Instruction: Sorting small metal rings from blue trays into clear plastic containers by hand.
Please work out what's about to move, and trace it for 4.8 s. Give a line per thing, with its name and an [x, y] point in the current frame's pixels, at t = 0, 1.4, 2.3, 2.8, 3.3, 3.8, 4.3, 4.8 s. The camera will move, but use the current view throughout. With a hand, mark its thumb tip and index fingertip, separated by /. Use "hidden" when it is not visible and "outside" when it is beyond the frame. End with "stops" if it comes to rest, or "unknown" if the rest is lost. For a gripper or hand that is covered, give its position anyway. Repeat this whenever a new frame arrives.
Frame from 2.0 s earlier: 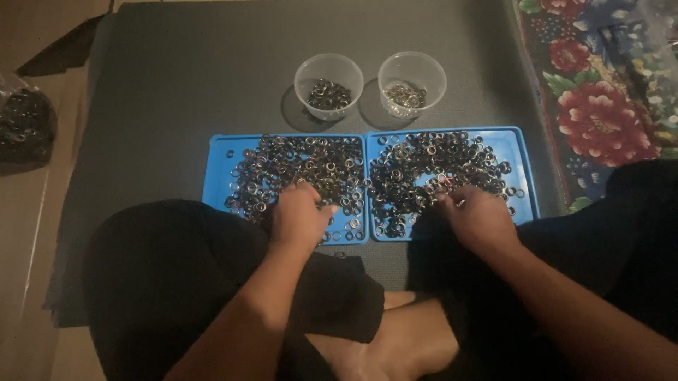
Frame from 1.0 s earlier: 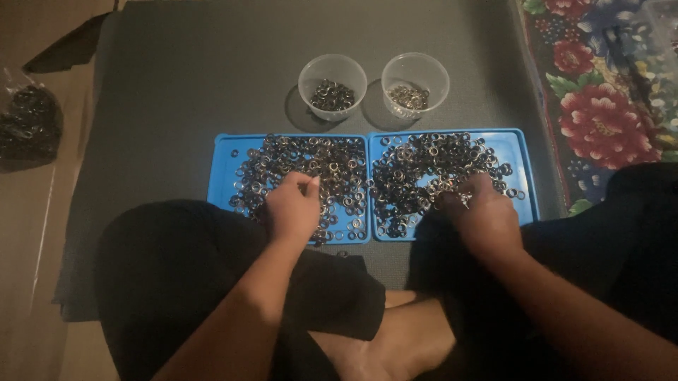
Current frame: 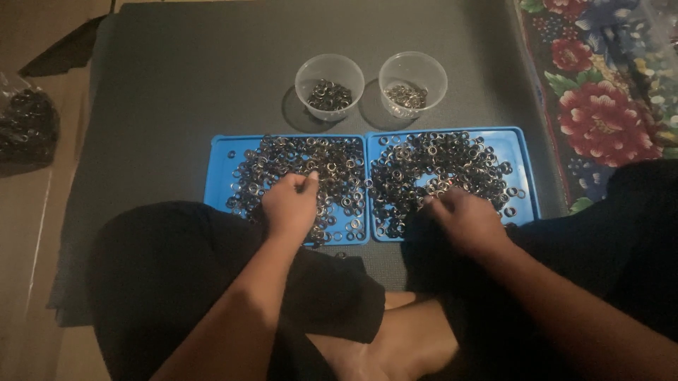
left hand: [313, 180]/[310, 188] [313, 176]/[308, 194] [325, 185]/[318, 196] [328, 181]/[321, 201] [337, 209]/[323, 212] [338, 215]/[327, 221] [322, 186]/[320, 194] [329, 194]/[328, 210]
right hand: [430, 207]/[440, 209] [439, 229]/[443, 218] [451, 199]/[451, 200] [435, 219]/[443, 214] [429, 226]/[445, 226] [440, 199]/[447, 199] [444, 200]/[449, 198] [432, 229]/[436, 222]

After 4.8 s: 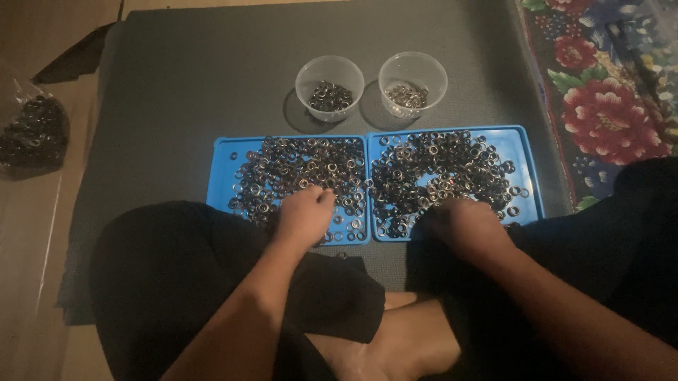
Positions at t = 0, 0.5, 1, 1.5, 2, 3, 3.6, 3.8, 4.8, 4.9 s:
left hand: [330, 194]/[329, 210] [341, 226]/[330, 221] [341, 215]/[324, 210] [333, 190]/[328, 204] [330, 172]/[337, 186] [327, 190]/[319, 194] [309, 184]/[316, 192] [303, 175]/[310, 192] [328, 187]/[322, 205] [329, 188]/[322, 202]
right hand: [434, 228]/[438, 222] [436, 222]/[439, 220] [429, 203]/[438, 210] [430, 189]/[440, 195] [434, 194]/[440, 200] [454, 227]/[458, 227] [442, 199]/[449, 200] [433, 223]/[435, 214] [431, 196]/[428, 199] [431, 194]/[417, 198]

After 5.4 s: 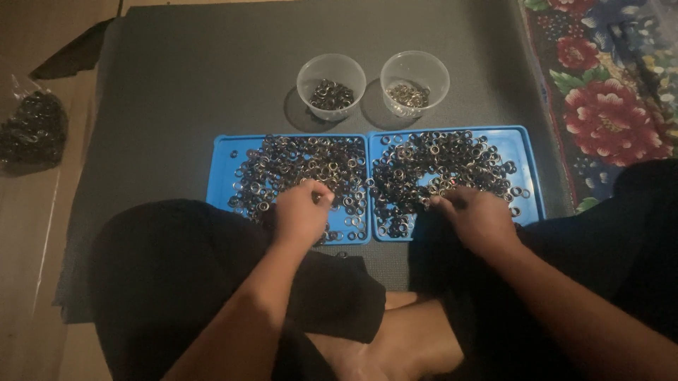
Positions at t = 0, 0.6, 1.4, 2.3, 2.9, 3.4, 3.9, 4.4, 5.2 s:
small bunch of dark metal rings: hidden hidden [333, 190] [317, 95] hidden hidden hidden hidden hidden
small bunch of dark metal rings: hidden hidden hidden [424, 198] [357, 118] [334, 71] hidden hidden hidden
left hand: [330, 201]/[328, 201] [336, 213]/[334, 208] [336, 195]/[333, 195] [318, 106]/[321, 100] [309, 175]/[303, 165] [304, 179]/[303, 173] [313, 243]/[309, 203] [323, 209]/[325, 191] [336, 251]/[344, 257]
right hand: [439, 203]/[444, 202] [426, 236]/[424, 223] [441, 209]/[427, 200] [421, 208]/[415, 201] [352, 128]/[355, 123] [330, 81]/[328, 71] [448, 227]/[428, 213] [449, 203]/[444, 193] [458, 249]/[440, 240]

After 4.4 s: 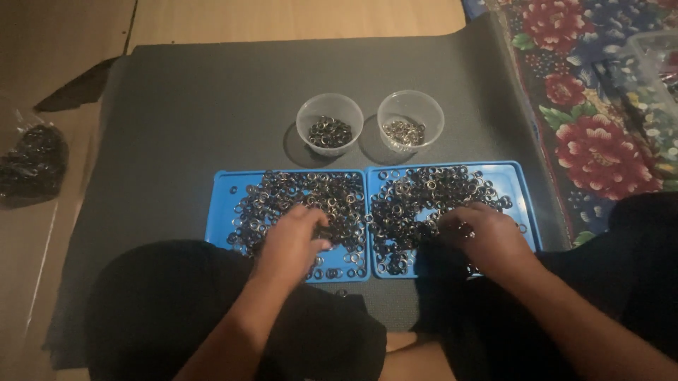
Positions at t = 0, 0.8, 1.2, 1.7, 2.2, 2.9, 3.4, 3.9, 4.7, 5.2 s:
pile of black and silver metal rings: [438, 214] [438, 214] [438, 214] [444, 219] [445, 216] [448, 217] [449, 216] [456, 216] [460, 214] [465, 216]
left hand: [323, 244]/[325, 225] [335, 288]/[344, 294] [333, 245]/[336, 225] [339, 252]/[324, 223] [358, 246]/[343, 209] [367, 259]/[338, 206] [369, 265]/[350, 211] [371, 275]/[357, 218] [380, 297]/[379, 233] [369, 276]/[346, 218]
right hand: [449, 241]/[444, 230] [459, 288]/[441, 277] [458, 238]/[448, 226] [448, 255]/[462, 216] [382, 246]/[386, 207] [416, 241]/[445, 206] [406, 242]/[428, 205] [386, 250]/[399, 208] [386, 260]/[402, 224] [409, 246]/[439, 212]

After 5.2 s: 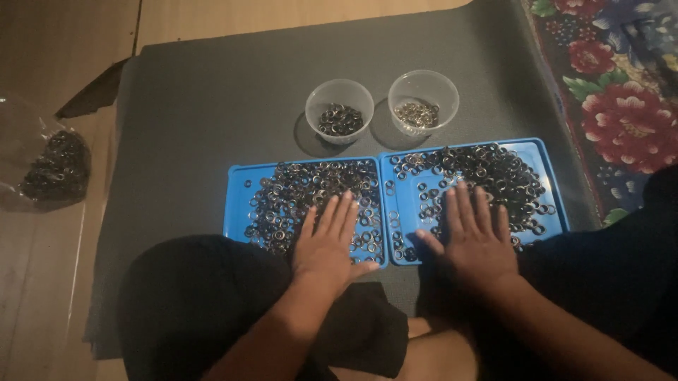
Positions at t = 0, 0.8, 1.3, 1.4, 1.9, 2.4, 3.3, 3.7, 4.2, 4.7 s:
left hand: [380, 263]/[354, 206] [387, 270]/[360, 210] [372, 241]/[374, 219] [373, 248]/[373, 224] [380, 218]/[372, 210] [374, 232]/[369, 223] [379, 245]/[380, 238] [379, 258]/[383, 255] [379, 250]/[383, 247] [374, 247]/[377, 242]
right hand: [421, 230]/[451, 193] [419, 231]/[449, 192] [439, 222]/[431, 208] [440, 225]/[434, 217] [425, 229]/[420, 220] [402, 228]/[400, 214] [445, 229]/[435, 222] [427, 268]/[410, 260] [425, 251]/[402, 234] [432, 237]/[412, 217]

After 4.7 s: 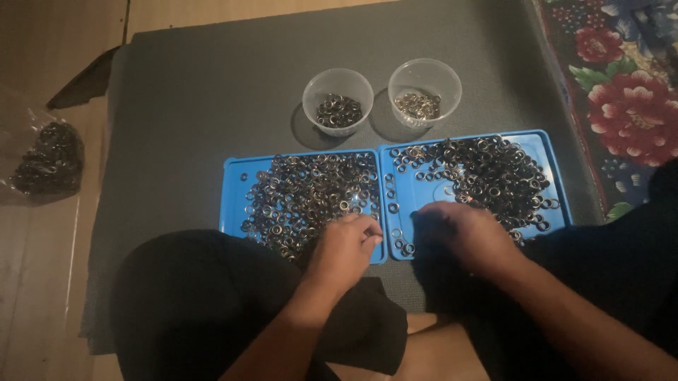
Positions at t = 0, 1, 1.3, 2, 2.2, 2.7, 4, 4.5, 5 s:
small silver ring: hidden hidden hidden [447, 200] [464, 188] [449, 203] [438, 183] [434, 91] hidden
left hand: [375, 242]/[379, 237] [359, 228]/[359, 221] [362, 231]/[365, 225] [363, 245]/[364, 241] [361, 243]/[363, 235] [363, 239]/[364, 239] [353, 238]/[359, 226] [360, 233]/[365, 223] [364, 241]/[363, 233]
right hand: [435, 232]/[415, 211] [413, 240]/[403, 228] [406, 237]/[399, 225] [448, 209]/[454, 201] [463, 196]/[475, 194] [455, 214]/[452, 201] [440, 190]/[440, 185] [440, 96]/[428, 87] [468, 194]/[461, 184]

